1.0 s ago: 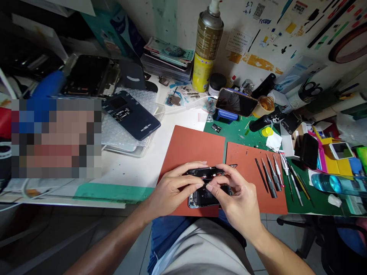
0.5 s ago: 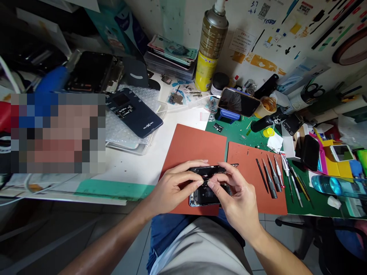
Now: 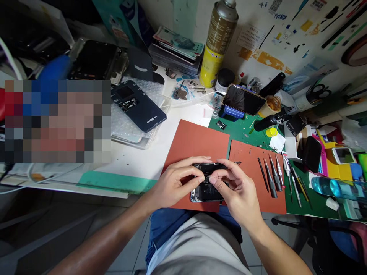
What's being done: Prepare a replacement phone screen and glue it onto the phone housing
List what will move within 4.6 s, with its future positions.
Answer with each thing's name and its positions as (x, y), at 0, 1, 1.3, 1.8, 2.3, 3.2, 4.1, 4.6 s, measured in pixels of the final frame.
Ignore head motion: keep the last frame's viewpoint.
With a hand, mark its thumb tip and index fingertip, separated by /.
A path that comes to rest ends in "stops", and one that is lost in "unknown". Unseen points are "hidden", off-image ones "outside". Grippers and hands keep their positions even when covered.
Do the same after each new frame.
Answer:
right hand: (213, 177)/(215, 163) (212, 178)/(209, 174) (212, 179)/(206, 177) (210, 179)/(207, 178) (210, 180)/(206, 179) (212, 180)/(205, 179) (211, 180)/(206, 178) (209, 182)/(203, 182)

